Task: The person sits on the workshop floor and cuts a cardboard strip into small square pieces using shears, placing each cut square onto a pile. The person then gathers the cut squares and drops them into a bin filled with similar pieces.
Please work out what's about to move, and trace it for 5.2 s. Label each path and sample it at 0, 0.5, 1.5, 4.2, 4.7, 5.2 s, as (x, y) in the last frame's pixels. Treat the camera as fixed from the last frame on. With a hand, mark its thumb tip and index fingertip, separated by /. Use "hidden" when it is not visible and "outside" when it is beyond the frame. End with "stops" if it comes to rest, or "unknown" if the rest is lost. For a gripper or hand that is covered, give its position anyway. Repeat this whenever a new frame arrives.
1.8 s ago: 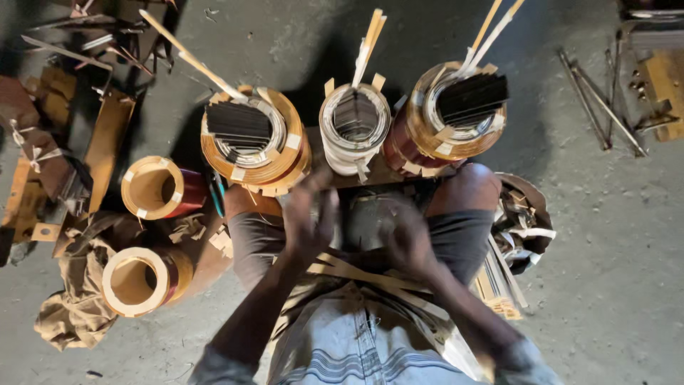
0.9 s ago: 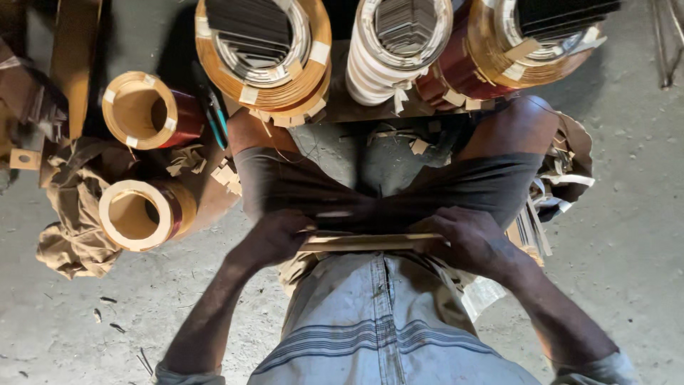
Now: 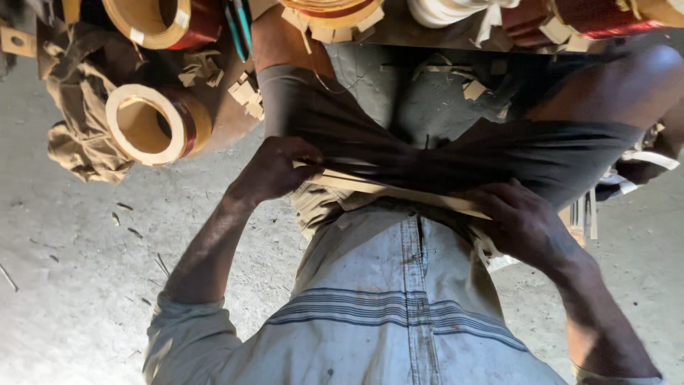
long cardboard strip: (395, 194) (447, 155) outside hidden outside outside
long cardboard strip: (358, 186) (358, 186) (358, 186) (358, 186) (399, 190) (600, 198)
left hand: (320, 171)/(323, 157) (333, 133)/(339, 124) (483, 18)/(485, 30) (428, 51)/(417, 22) (332, 174)/(346, 151) (434, 143)/(446, 118)
right hand: (484, 224)/(470, 196) (584, 196)/(587, 184) outside unknown

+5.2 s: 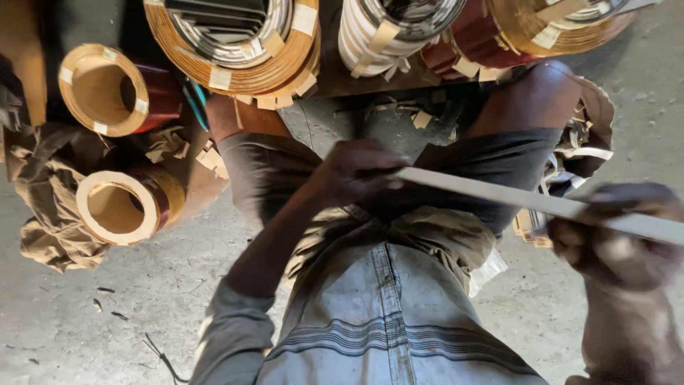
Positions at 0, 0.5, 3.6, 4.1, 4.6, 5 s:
long cardboard strip: (540, 202) (557, 113) hidden hidden hidden hidden
left hand: (389, 177)/(394, 153) (400, 62)/(406, 65) unknown
right hand: (615, 239)/(594, 213) outside/(664, 147) unknown

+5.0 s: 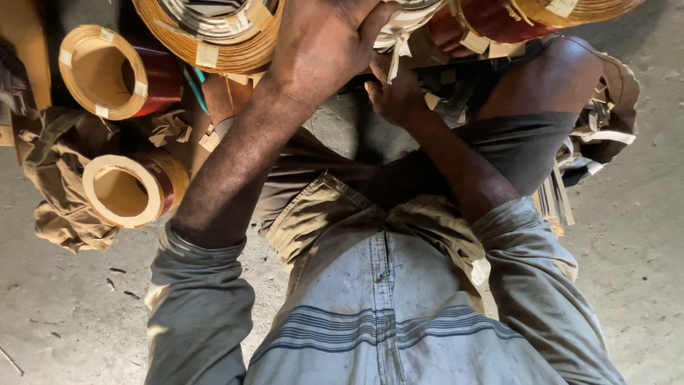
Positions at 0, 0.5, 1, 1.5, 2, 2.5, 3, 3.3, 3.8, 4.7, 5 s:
long cardboard strip: hidden hidden (434, 17) (434, 17) (434, 17) (434, 17) (434, 17) (434, 17) (427, 8) (428, 6) outside
left hand: (392, 14)/outside (352, 73)/(330, 55) (365, 44)/(348, 34) (358, 48)/(348, 46) (365, 43)/(353, 38) (368, 46)/(356, 39) (364, 46)/(354, 39) (366, 45)/(352, 38) (397, 63)/(395, 53) (401, 55)/(399, 40) (393, 77)/(392, 76)
right hand: (359, 82)/(362, 44) (383, 105)/(389, 86) (365, 147)/(367, 142) (364, 149)/(362, 142) (362, 132)/(363, 116) (382, 15)/outside (376, 11)/outside (422, 49)/(442, 23) (431, 6)/outside (436, 9)/outside (429, 10)/outside

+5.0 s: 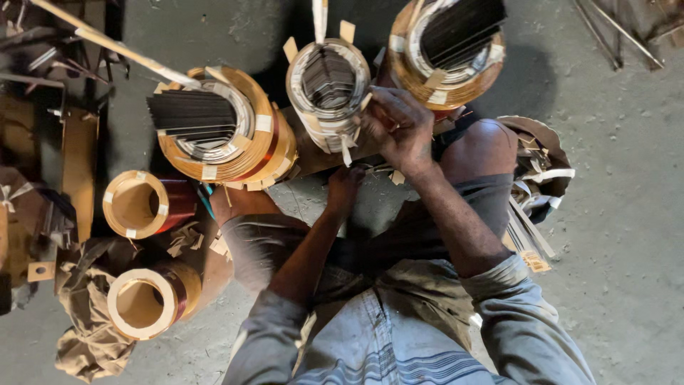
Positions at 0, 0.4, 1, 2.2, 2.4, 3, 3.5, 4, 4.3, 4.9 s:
long cardboard strip: (363, 109) (263, 154) (263, 154) hidden hidden hidden hidden hidden hidden hidden
short cardboard offcut: hidden hidden hidden hidden hidden hidden (353, 251) (267, 223) (255, 221) (230, 216)
left hand: (364, 165)/(363, 165) (295, 276)/(308, 273) (306, 296)/(310, 288) (379, 297)/(368, 299) (359, 295)/(348, 294) (247, 237)/(227, 231) (244, 251)/(229, 238) (234, 266)/(218, 261) (231, 265)/(210, 262) (229, 267)/(241, 259)
right hand: (361, 116)/(372, 89) (580, 197)/(581, 185) (475, 201)/(478, 161) (480, 220)/(465, 209) (477, 216)/(465, 203) (438, 219)/(433, 204) (368, 244)/(365, 232) (267, 236)/(260, 229) (258, 226)/(239, 230) (242, 214)/(233, 202)

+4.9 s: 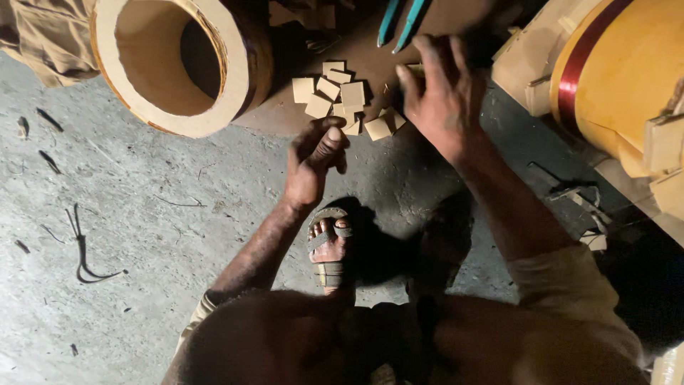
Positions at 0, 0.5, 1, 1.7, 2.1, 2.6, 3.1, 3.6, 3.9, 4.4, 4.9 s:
shears with teal handles: (402, 21) (418, 34) (438, 100) (384, 203) (388, 211) (388, 205) (371, 181) (446, 185) (419, 215) (415, 204) (413, 201)
small cardboard square: (326, 137) (321, 150) (327, 119) hidden hidden hidden hidden (346, 160) (363, 158) (379, 151) (384, 161)
left hand: (330, 129)/(340, 120) (297, 138)/(333, 133) (362, 138)/(345, 93) (383, 182)/(398, 206) (385, 190)/(402, 209) (385, 184)/(404, 192) (371, 162)/(378, 158) (311, 128)/(355, 148) (312, 116)/(370, 155) (338, 135)/(379, 135) (359, 159)/(382, 137)
right hand: (403, 63)/(418, 32) (401, 8)/(403, 8) (427, 180)/(432, 176) (396, 201)/(399, 181) (397, 196)/(412, 195) (403, 206)/(414, 189) (377, 261)/(381, 212) (429, 252)/(430, 235) (437, 255)/(440, 241) (440, 273)/(430, 247) (434, 257)/(427, 237)

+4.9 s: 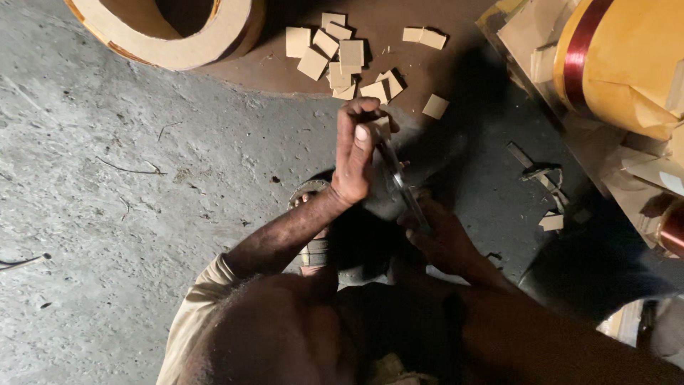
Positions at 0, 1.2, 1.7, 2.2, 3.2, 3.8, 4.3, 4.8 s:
shears with teal handles: (398, 178) (398, 181) (395, 183) (393, 172) (434, 159) (430, 147) (382, 177) (389, 172)
small cardboard square: (379, 128) (378, 147) (380, 149) (376, 139) hidden (423, 21) (423, 21) hidden
small cardboard square: (374, 93) (374, 93) (374, 93) (374, 93) hidden hidden (343, 113) (365, 136)
left hand: (357, 122)/(378, 104) (343, 90)/(404, 104) (346, 92)/(404, 110) (340, 88)/(396, 107) (369, 23)/(375, 8) (374, 106)/(369, 96) (305, 53)/(361, 69) (319, 68)/(391, 89)
right hand: (413, 236)/(406, 217) (414, 259)/(398, 217) (409, 242)/(402, 195) (400, 222)/(402, 209) (414, 208)/(411, 204) (423, 219)/(423, 202) (405, 244)/(394, 213) (406, 251)/(395, 213)

